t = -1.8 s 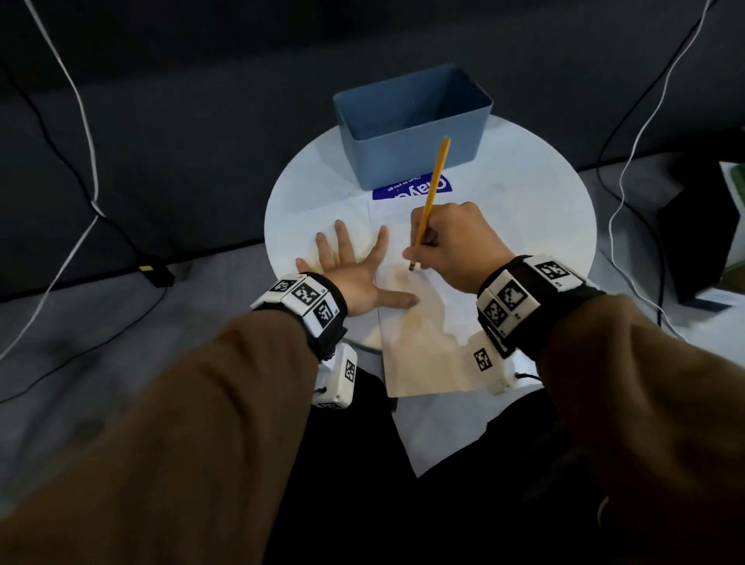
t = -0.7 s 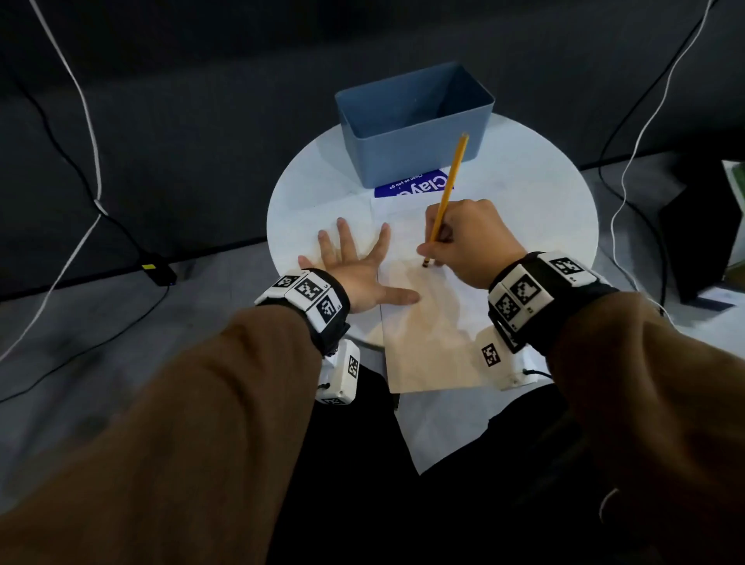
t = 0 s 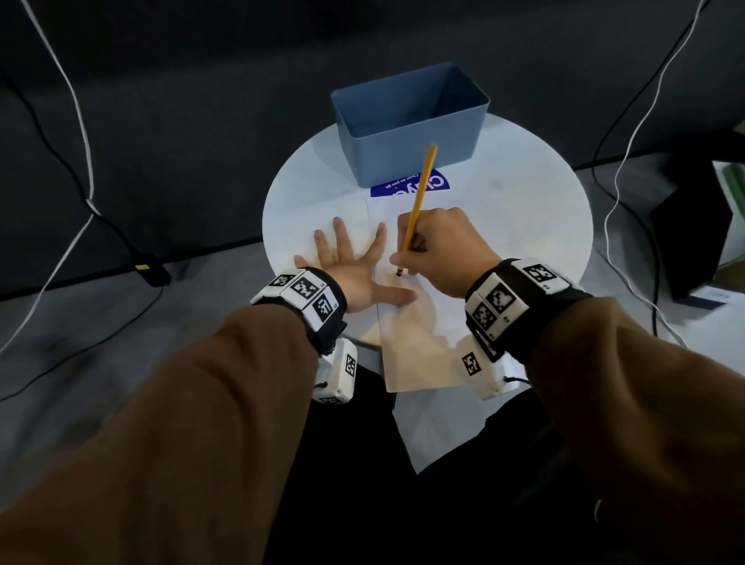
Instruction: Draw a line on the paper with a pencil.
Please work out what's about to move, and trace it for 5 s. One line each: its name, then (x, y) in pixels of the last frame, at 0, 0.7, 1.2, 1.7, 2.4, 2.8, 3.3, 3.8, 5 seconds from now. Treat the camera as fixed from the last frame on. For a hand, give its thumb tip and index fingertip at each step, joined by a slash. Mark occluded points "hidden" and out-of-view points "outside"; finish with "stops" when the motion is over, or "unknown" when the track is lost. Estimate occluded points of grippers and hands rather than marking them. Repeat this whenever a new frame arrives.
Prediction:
yellow pencil: (416, 210) (460, 198) (428, 207) (435, 210) (443, 207) (440, 208) (426, 215) (421, 211) (482, 200)
right hand: (395, 257)/(409, 257) (432, 245)/(445, 247) (405, 253)/(419, 255) (405, 256)/(418, 257) (413, 252)/(426, 254) (411, 253)/(425, 255) (406, 255)/(418, 258) (398, 255)/(410, 258) (451, 245)/(463, 249)

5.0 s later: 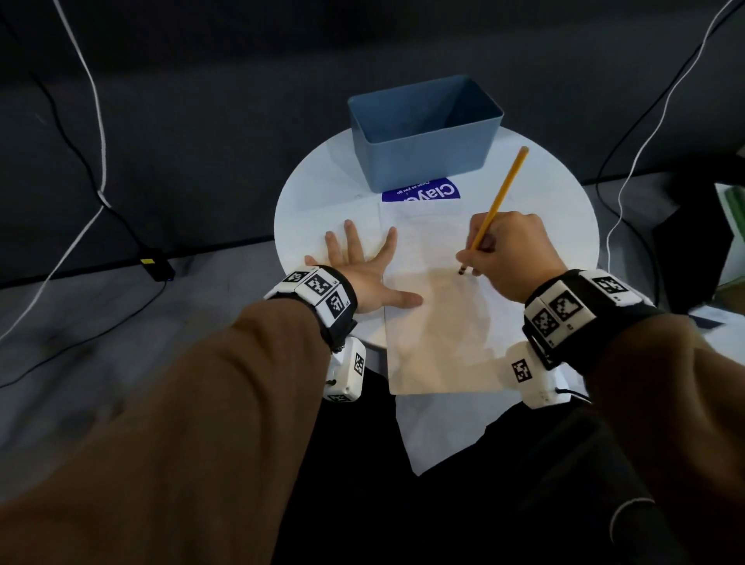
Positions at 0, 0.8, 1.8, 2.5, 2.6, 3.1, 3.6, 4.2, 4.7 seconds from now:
yellow pencil: (494, 210) (481, 214) (478, 216) (483, 216) (521, 214) (512, 215) stops
right hand: (460, 252)/(473, 257) (447, 255)/(461, 262) (446, 257)/(459, 261) (449, 258)/(465, 262) (482, 254)/(497, 261) (477, 254)/(492, 260) stops

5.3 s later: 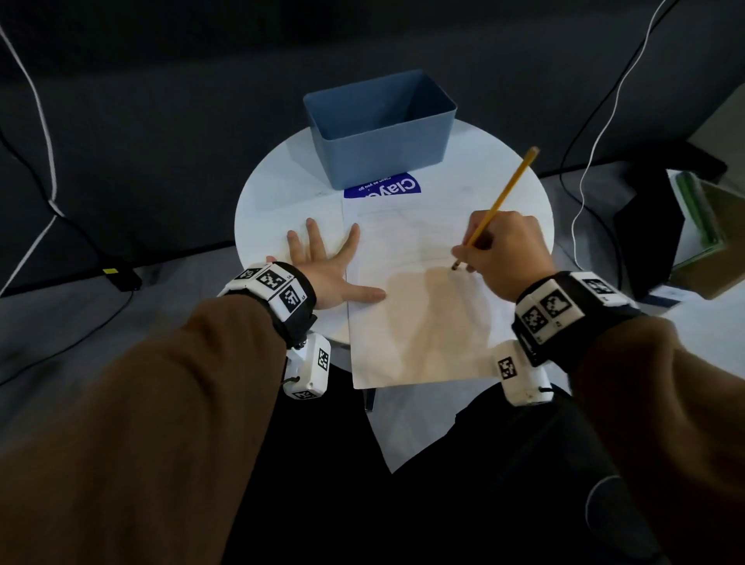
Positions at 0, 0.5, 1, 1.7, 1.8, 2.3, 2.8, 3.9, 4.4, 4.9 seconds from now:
yellow pencil: (495, 209) (509, 204) (420, 200) (425, 200) (447, 194) (446, 195) (446, 197) (482, 190) (491, 190) (484, 192)
right hand: (457, 247)/(470, 254) (472, 242)/(485, 250) (387, 241)/(402, 246) (401, 241)/(413, 245) (419, 236)/(432, 241) (420, 236)/(434, 240) (418, 237)/(431, 242) (448, 230)/(460, 238) stops

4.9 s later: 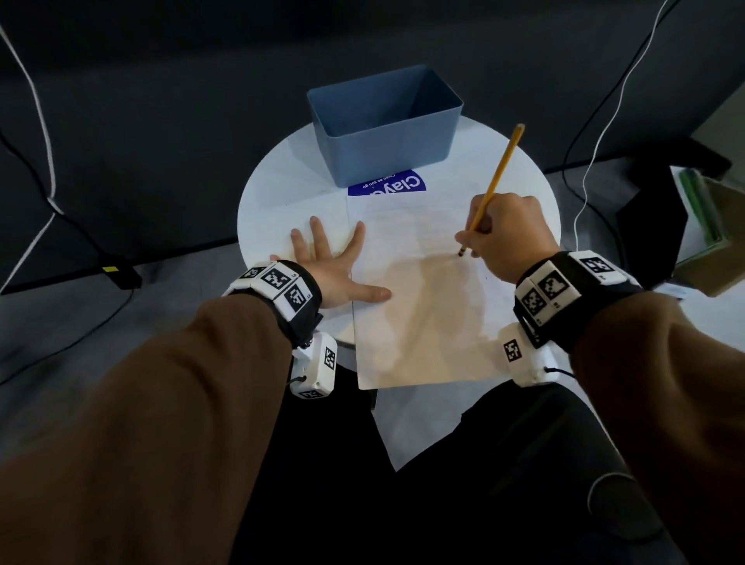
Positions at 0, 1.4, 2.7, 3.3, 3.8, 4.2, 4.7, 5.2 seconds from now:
yellow pencil: (491, 190) (498, 191) (522, 196) (488, 193) (474, 193) (529, 192) (516, 196) (491, 190)
right hand: (458, 230)/(472, 236) (462, 230)/(476, 237) (482, 235)/(494, 242) (450, 229)/(461, 236) (436, 230)/(447, 237) (487, 225)/(496, 234) (477, 232)/(488, 241) (462, 226)/(475, 233)

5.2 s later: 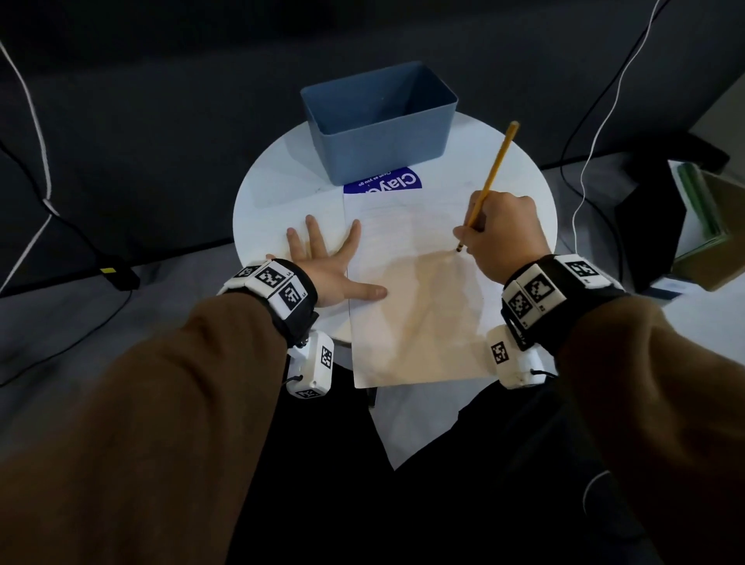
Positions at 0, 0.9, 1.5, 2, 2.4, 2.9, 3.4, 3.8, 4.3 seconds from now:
yellow pencil: (487, 186) (477, 197) (438, 181) (447, 198) (448, 194) (387, 188) (401, 184) (420, 171) (391, 193)
right hand: (458, 224)/(471, 230) (453, 229)/(462, 231) (398, 223)/(401, 229) (400, 238)/(400, 229) (411, 220)/(424, 213) (362, 240)/(367, 238) (376, 226)/(386, 231) (387, 225)/(392, 224) (369, 239)/(378, 240)

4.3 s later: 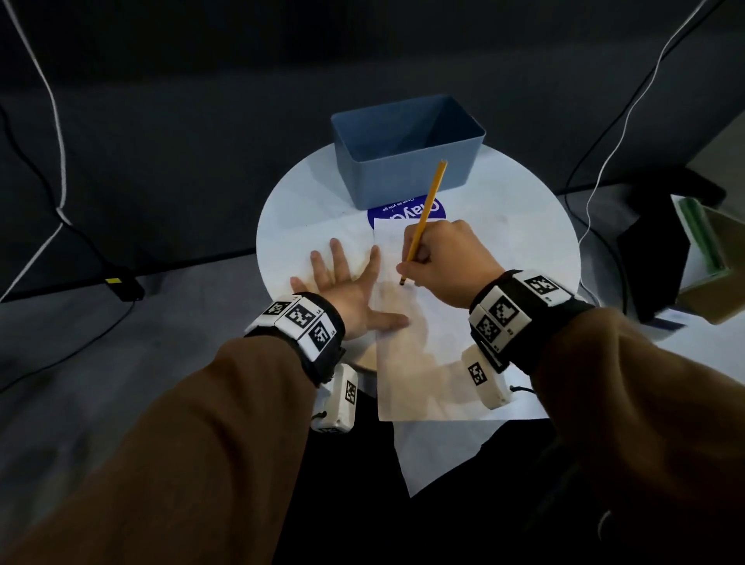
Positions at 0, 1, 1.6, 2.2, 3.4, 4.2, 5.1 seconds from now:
yellow pencil: (424, 222) (433, 218) (417, 225) (406, 228) (455, 210) (459, 219) (425, 232)
white sheet of paper: (455, 312) (453, 312) (453, 312) (454, 312) (460, 358) (467, 330) (460, 318)
left hand: (409, 322)/(373, 249) (410, 324)/(372, 249) (410, 325)/(373, 250) (410, 324)/(376, 249) (410, 322)/(380, 246) (416, 329)/(391, 255) (419, 324)/(388, 253)
right hand: (399, 267)/(409, 268) (413, 258)/(416, 262) (399, 260)/(402, 266) (379, 260)/(387, 267) (423, 244)/(428, 250) (420, 252)/(424, 259) (396, 270)/(408, 275)

